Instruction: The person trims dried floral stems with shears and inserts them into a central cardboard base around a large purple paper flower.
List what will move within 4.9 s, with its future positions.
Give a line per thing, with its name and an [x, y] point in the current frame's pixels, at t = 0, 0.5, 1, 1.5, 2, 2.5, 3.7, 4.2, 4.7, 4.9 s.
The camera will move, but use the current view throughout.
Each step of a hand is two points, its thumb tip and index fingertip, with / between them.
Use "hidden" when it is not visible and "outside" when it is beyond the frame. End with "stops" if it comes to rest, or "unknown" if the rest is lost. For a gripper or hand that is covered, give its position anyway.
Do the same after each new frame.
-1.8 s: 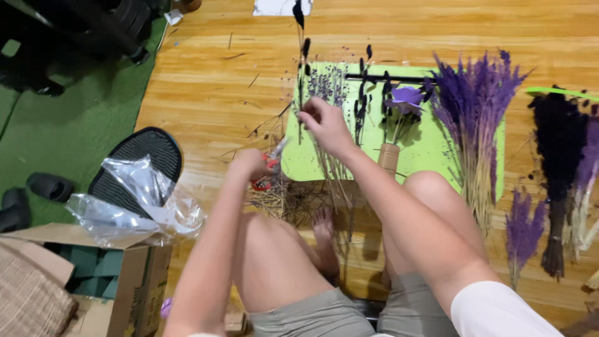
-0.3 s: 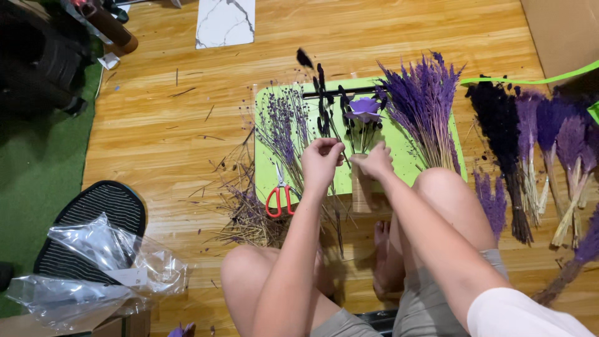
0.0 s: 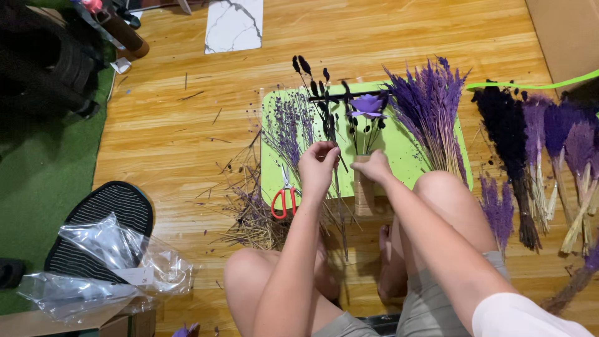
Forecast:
cardboard base with purple paper flower: [364, 153] [361, 138] [355, 141] [357, 146] [358, 146] [356, 150] [343, 153] [338, 156] [349, 136] [368, 137]
black bunny-tail sprig: [316, 103] [289, 93] [287, 92] [311, 102] [300, 128] [296, 137] [288, 148] [281, 139] [298, 105] [333, 91]
left hand: [337, 150]/[333, 145] [332, 138]/[333, 131] [329, 136]/[330, 131] [342, 144]/[345, 140] [342, 146]/[343, 147] [339, 154]/[339, 151] [297, 146]/[307, 147] [293, 134]/[297, 128] [279, 141]/[277, 128] [282, 193]/[278, 190]
right hand: [351, 169]/[371, 158] [343, 165]/[360, 146] [332, 164]/[347, 148] [338, 172]/[347, 157] [330, 165]/[344, 147] [335, 169]/[349, 150] [358, 201]/[370, 179] [318, 171]/[333, 148] [331, 159]/[351, 139] [350, 149]/[371, 138]

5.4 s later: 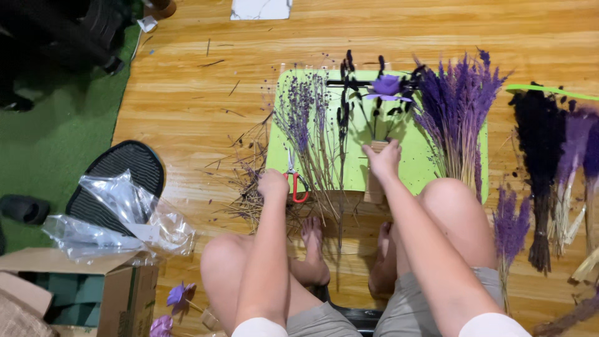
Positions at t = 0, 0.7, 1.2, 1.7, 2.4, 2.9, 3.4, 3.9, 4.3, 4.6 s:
red-handled shears: [294, 182] [291, 177] [257, 170] [364, 137] [421, 114] [387, 117] [334, 128] [380, 129] [403, 124] [403, 125]
cardboard base with purple paper flower: [379, 140] [378, 142] [388, 144] stops
left hand: [285, 175]/[272, 178] [292, 199]/[279, 192] [258, 182]/[244, 194] [355, 158]/[348, 144] [406, 146]/[396, 135] [393, 142]/[380, 136] [348, 132]/[344, 129] [378, 139]/[375, 136] [397, 144]/[390, 139] [397, 146]/[391, 141]
right hand: [362, 149]/[387, 141] [362, 150]/[390, 141] [367, 151]/[405, 139] [489, 143]/[494, 140] [473, 140]/[476, 141] [492, 115]/[494, 112] [470, 127]/[473, 126] [473, 142]/[473, 140] [467, 140]/[467, 139] [463, 144]/[471, 137]

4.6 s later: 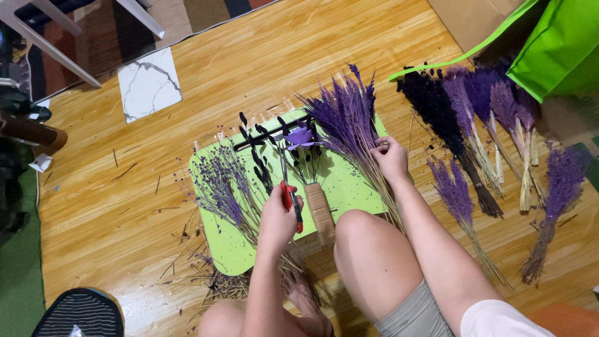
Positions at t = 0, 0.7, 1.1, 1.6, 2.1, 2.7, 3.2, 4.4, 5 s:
red-handled shears: [287, 193] [275, 196] [188, 260] [181, 314] [147, 333] [239, 212] [244, 208] [224, 201] [196, 212]
cardboard base with purple paper flower: [312, 184] [312, 184] [312, 184] [312, 184] [312, 184] [312, 184] [315, 180] [286, 189] [284, 188]
purple dried grass stem: [372, 126] [326, 83] [219, 120] [162, 206] [144, 229] [222, 153] [205, 160] [167, 142] [129, 170]
left hand: [303, 199]/[299, 194] [290, 203]/[284, 190] [200, 277]/[178, 264] [193, 321]/[178, 326] [172, 322]/[168, 325] [263, 202]/[246, 201] [259, 197]/[245, 200] [251, 192]/[234, 194] [225, 193]/[214, 194]
right hand: [370, 154]/[374, 146] [335, 131]/[338, 121] [200, 178]/[206, 172] [156, 261]/[164, 253] [168, 275]/[170, 265] [248, 193]/[247, 179] [303, 196]/[329, 175] [274, 218]/[283, 188] [274, 220]/[282, 190]

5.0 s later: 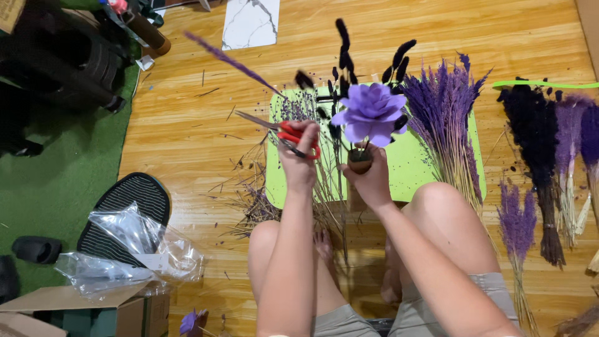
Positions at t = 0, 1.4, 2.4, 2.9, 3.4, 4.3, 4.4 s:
red-handled shears: [285, 132] [250, 204] [236, 208] [282, 174] [259, 159] [293, 167] [294, 166]
cardboard base with purple paper flower: [363, 142] [303, 159] [296, 163] [315, 151] [320, 153] [332, 150] [333, 149]
black bunny-tail sprig: [318, 105] [264, 112] [257, 117] [262, 125] [249, 131] [268, 124] [269, 122]
purple dried grass stem: [248, 73] [275, 138] [271, 143] [274, 120] [211, 108] [261, 106] [265, 104]
left hand: [315, 124]/[304, 123] [256, 218]/[239, 210] [243, 220]/[239, 225] [307, 173]/[295, 166] [285, 149]/[272, 151] [315, 156]/[308, 158] [316, 155]/[309, 157]
right hand: [341, 169]/[357, 146] [288, 185]/[291, 155] [284, 189]/[288, 162] [301, 185]/[305, 160] [304, 179]/[316, 168] [310, 177]/[324, 162] [308, 179]/[325, 162]

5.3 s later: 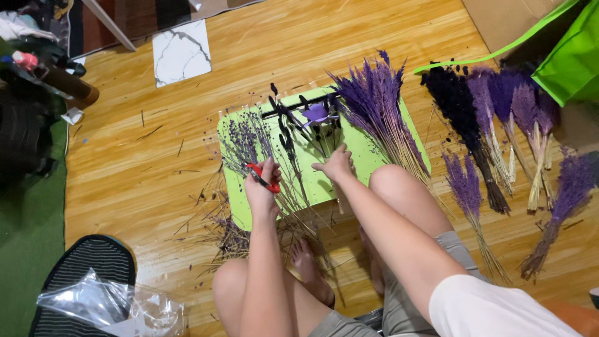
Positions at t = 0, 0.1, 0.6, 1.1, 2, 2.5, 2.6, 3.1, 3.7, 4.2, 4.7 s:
red-handled shears: [256, 173] [256, 175] [251, 170] [252, 167] [266, 169] [177, 206] [172, 212] [175, 213] [226, 191] [207, 196] [216, 215]
purple dried grass stem: hidden hidden hidden [421, 170] [372, 65] [194, 167] [190, 175] [190, 187] [219, 115] [214, 124] [223, 115]
left hand: [270, 159]/[269, 163] [268, 161]/[267, 164] [264, 159]/[264, 161] [268, 160]/[265, 161] [276, 160]/[269, 155] [188, 201]/[188, 196] [184, 207]/[185, 202] [188, 208]/[191, 208] [249, 185]/[235, 187] [231, 191]/[217, 193] [229, 229]/[213, 224]
right hand: [312, 165]/[344, 147] [317, 152]/[349, 131] [396, 134]/[398, 132] [421, 171]/[424, 168] [390, 97]/[388, 79] [224, 169]/[212, 163] [220, 175]/[208, 169] [218, 189]/[208, 182] [221, 132]/[223, 120] [219, 172]/[219, 168] [215, 163]/[218, 159]

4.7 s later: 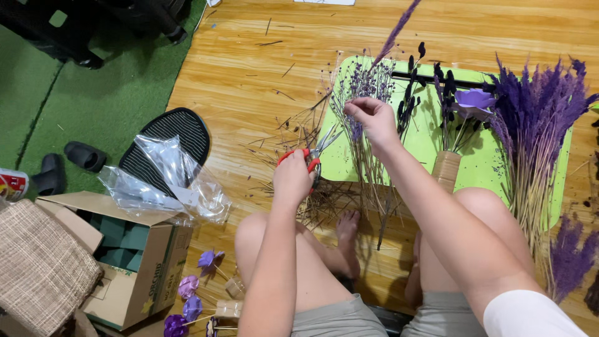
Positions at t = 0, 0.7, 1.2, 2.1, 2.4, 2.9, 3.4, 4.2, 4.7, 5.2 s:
red-handled shears: [310, 156] [305, 165] [389, 153] [404, 157] [374, 154] [365, 135] [389, 145] [391, 145] [390, 140] [418, 159]
cardboard base with purple paper flower: [450, 150] [450, 150] [450, 150] [424, 138] [396, 127] [392, 109] [425, 126] [426, 125] [422, 119] [443, 147]
black bunny-tail sprig: hidden hidden hidden [392, 77] [355, 73] [333, 52] [375, 59] [372, 60] [363, 55] hidden
purple dried grass stem: [440, 103] [440, 103] [425, 91] [398, 70] [363, 52] [346, 20] [399, 21] [395, 22] [382, 22] [439, 79]
purple dried grass stem: [379, 61] [362, 62] [463, 21] [326, 71] [288, 94] outside [493, 10] [471, 4] outside [480, 68]
left hand: [315, 175]/[303, 162] [307, 183]/[297, 181] [417, 167]/[397, 159] [438, 166]/[406, 153] [397, 160]/[376, 143] [397, 144]/[375, 129] [420, 161]/[394, 137] [426, 161]/[401, 137] [423, 154]/[397, 137] [449, 173]/[422, 163]
right hand: [342, 106]/[346, 104] [327, 121]/[330, 116] [439, 82]/[442, 71] [333, 139]/[330, 140] [294, 161]/[296, 160] [566, 40]/[570, 39] [464, 85]/[468, 76] [437, 99]/[438, 88] [419, 107]/[419, 95] [558, 146]/[562, 139]

